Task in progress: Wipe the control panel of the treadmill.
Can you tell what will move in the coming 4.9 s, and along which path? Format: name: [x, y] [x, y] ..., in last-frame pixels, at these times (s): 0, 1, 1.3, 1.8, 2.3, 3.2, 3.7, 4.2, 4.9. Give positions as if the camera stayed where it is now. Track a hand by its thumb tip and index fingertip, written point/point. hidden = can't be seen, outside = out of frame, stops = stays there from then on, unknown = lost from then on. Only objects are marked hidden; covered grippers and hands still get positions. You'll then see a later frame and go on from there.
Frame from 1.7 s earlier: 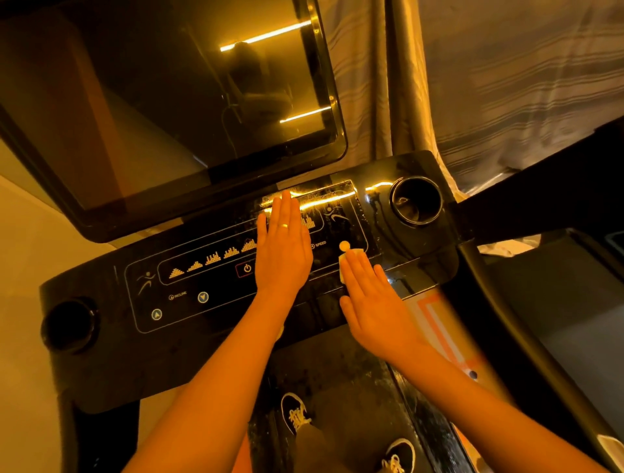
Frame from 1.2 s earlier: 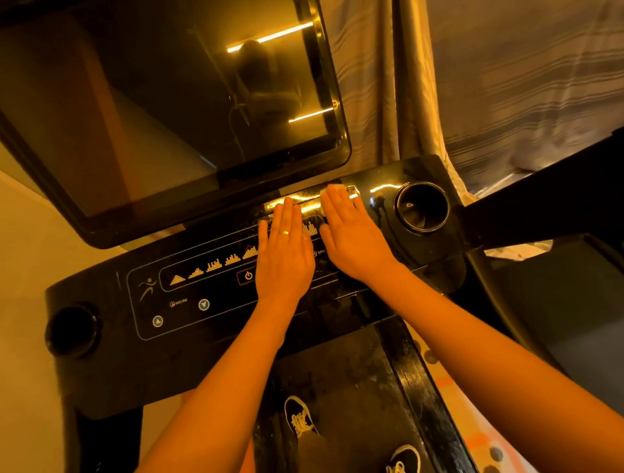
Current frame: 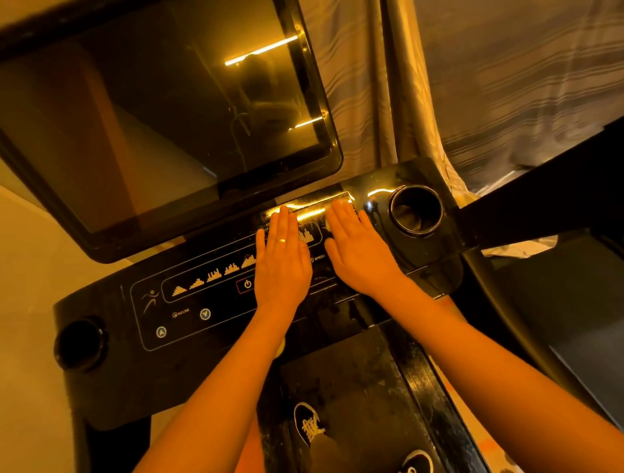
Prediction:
small folded white wipe: [337, 209] [358, 258] [342, 202] [359, 229] [374, 258] [352, 191] [365, 225] [364, 210] [367, 208]
left hand: [299, 242]/[287, 215] [299, 243]/[287, 215] [299, 242]/[287, 215] [300, 242]/[287, 215] [317, 232]/[306, 204] stops
right hand: [329, 240]/[332, 210] [351, 292]/[351, 257] [333, 230]/[335, 205] [357, 255]/[355, 225] [369, 290]/[368, 254] [345, 219]/[346, 192] [362, 252]/[361, 220] [358, 239]/[359, 210] [364, 236]/[363, 206]

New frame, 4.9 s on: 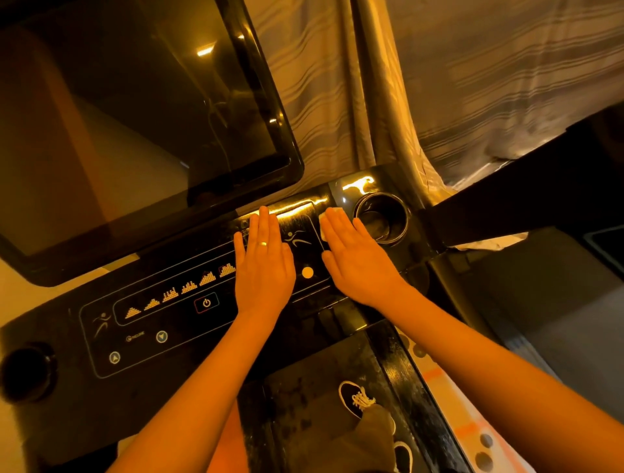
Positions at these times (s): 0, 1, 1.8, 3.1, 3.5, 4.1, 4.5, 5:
small folded white wipe: [331, 218] [340, 220] [405, 251] [342, 192] [362, 175] [384, 172] [385, 175] [413, 207]
left hand: [281, 244]/[267, 216] [281, 244]/[266, 216] [280, 245]/[266, 216] [281, 245]/[266, 216] [283, 243]/[268, 217] [282, 245]/[268, 218] [317, 231]/[313, 202] [340, 221]/[337, 193]
right hand: [327, 249]/[327, 216] [338, 251]/[337, 217] [397, 276]/[400, 244] [331, 220]/[336, 185] [351, 203]/[353, 173] [387, 182]/[379, 169] [396, 183]/[381, 172] [423, 210]/[408, 204]

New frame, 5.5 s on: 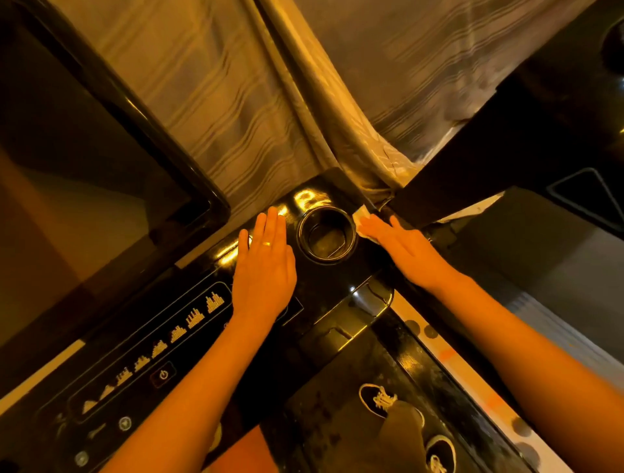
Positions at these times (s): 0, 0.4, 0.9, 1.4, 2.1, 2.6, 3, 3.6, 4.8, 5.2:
small folded white wipe: [364, 220] [327, 278] [338, 189] [350, 199] [332, 169] [336, 172] [389, 236] [384, 253] [377, 282] [373, 288]
left hand: [285, 248]/[275, 218] [284, 249]/[275, 218] [285, 248]/[275, 218] [287, 246]/[275, 219] [287, 245]/[275, 218] [286, 245]/[276, 218] [286, 247]/[275, 217] [286, 251]/[278, 221] [271, 324]/[265, 288] [270, 324]/[266, 289]
right hand: [378, 235]/[362, 219] [334, 308]/[320, 282] [349, 207]/[336, 190] [361, 220]/[350, 197] [344, 181]/[331, 167] [346, 185]/[334, 169] [399, 254]/[379, 252] [384, 277]/[381, 251] [357, 302]/[369, 273] [348, 302]/[371, 275]

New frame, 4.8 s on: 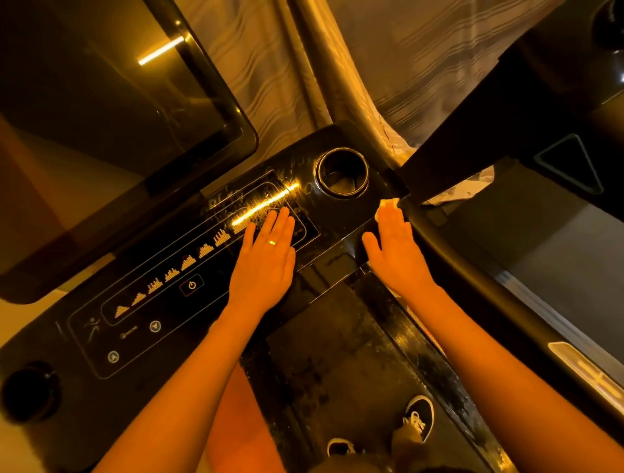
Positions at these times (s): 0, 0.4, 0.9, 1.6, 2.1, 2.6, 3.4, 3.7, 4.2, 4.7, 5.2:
small folded white wipe: [388, 209] [385, 212] [374, 224] [333, 260] [331, 253] [322, 260] [291, 291] [292, 290] [277, 306] [255, 313] [249, 332]
left hand: [289, 247]/[285, 217] [289, 248]/[285, 217] [287, 250]/[287, 220] [260, 267]/[258, 237] [259, 267]/[258, 236] [260, 266]/[258, 236] [260, 266]/[260, 235] [259, 267]/[258, 234] [270, 327]/[244, 300] [305, 314]/[254, 317] [310, 323]/[256, 324]
right hand: [368, 230]/[378, 209] [361, 228]/[379, 212] [356, 240]/[369, 221] [320, 286]/[336, 249] [305, 275]/[332, 243] [302, 282]/[326, 248] [327, 310]/[296, 289] [332, 296]/[298, 290] [303, 283]/[266, 273] [292, 261]/[265, 240] [292, 262]/[264, 241]

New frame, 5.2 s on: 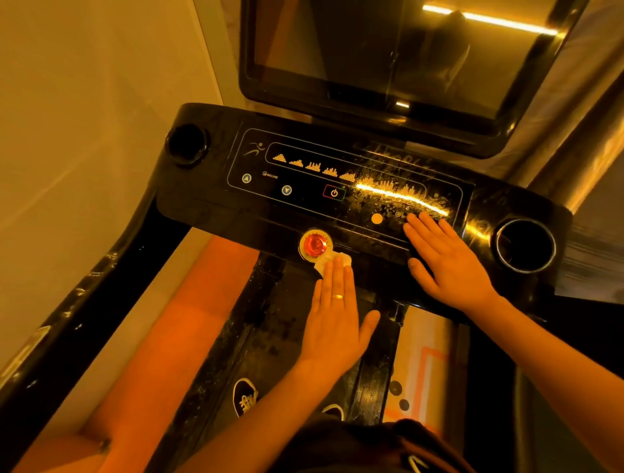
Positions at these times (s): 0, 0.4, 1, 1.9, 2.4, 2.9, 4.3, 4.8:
small folded white wipe: [333, 263] [289, 256] [260, 225] [233, 218] [215, 216] [195, 209] [152, 188] [140, 190]
left hand: [374, 308]/[342, 264] [328, 292]/[301, 255] [285, 254]/[275, 221] [256, 244]/[247, 216] [237, 240]/[228, 211] [216, 230]/[208, 204] [159, 196]/[159, 182] [142, 194]/[146, 186]
right hand: [410, 258]/[408, 223] [371, 236]/[365, 204] [323, 208]/[316, 182] [323, 208]/[315, 181] [321, 208]/[314, 181] [228, 189]/[228, 166] [203, 196]/[192, 178] [190, 207]/[175, 187]

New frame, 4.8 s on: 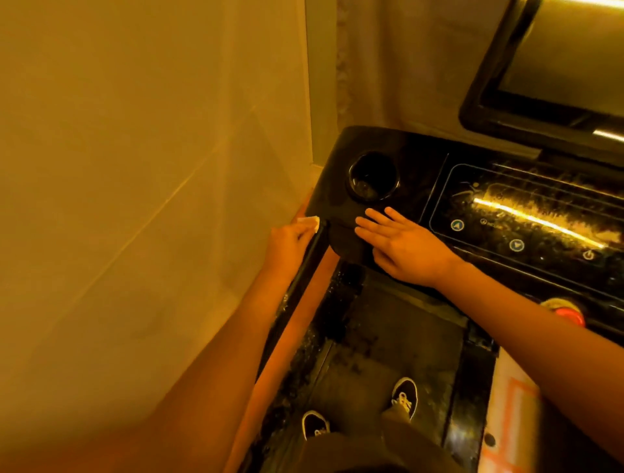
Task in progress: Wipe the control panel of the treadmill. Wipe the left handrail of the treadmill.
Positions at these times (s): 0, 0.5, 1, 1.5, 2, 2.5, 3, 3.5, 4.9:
small folded white wipe: [311, 224] [305, 218] [307, 220] [300, 232] [294, 247] [281, 272] [270, 290] [258, 310] [233, 352]
left hand: [312, 229]/[314, 219] [307, 228]/[307, 216] [309, 226]/[313, 215] [304, 241]/[308, 228] [297, 256]/[300, 245] [285, 281]/[289, 271] [270, 299]/[277, 289] [256, 318]/[261, 307] [230, 361]/[241, 345]
right hand: [375, 250]/[358, 226] [352, 251]/[343, 226] [351, 250]/[342, 225] [349, 249]/[342, 224] [349, 251]/[342, 225] [349, 251]/[343, 226] [348, 252]/[343, 226] [350, 252]/[343, 226] [270, 279]/[268, 274]

